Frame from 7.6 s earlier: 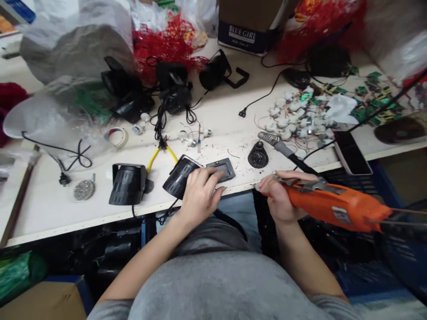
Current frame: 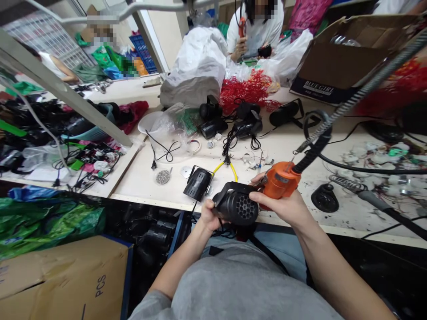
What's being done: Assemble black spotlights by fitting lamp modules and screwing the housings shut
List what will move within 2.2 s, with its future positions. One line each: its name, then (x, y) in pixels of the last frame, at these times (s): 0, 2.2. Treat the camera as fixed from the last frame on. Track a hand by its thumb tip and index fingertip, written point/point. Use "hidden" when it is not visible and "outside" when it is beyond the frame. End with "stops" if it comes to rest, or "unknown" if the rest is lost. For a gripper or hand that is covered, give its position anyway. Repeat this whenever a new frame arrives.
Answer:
orange electric screwdriver: (280, 180) (203, 158)
right hand: (249, 192)/(254, 182) (190, 160)/(194, 156)

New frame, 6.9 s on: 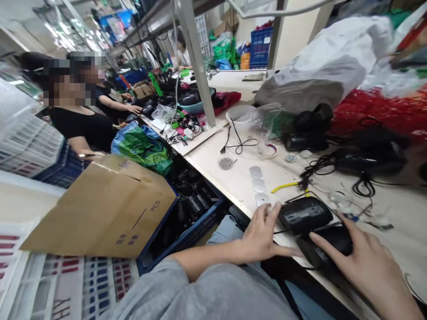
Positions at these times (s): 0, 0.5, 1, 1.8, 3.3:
black spotlight housing with cord: (328, 245) (322, 248) (284, 248) hidden hidden
black spotlight housing with cord: (305, 214) (295, 213) (279, 196) hidden hidden
left hand: (305, 266)/(280, 204) (285, 280)/(281, 245) (244, 251)/(238, 238) unknown
right hand: (311, 231)/(334, 212) (314, 205)/(310, 211) (308, 194)/(298, 206) (228, 209)/(230, 214) (417, 147)/(406, 155)

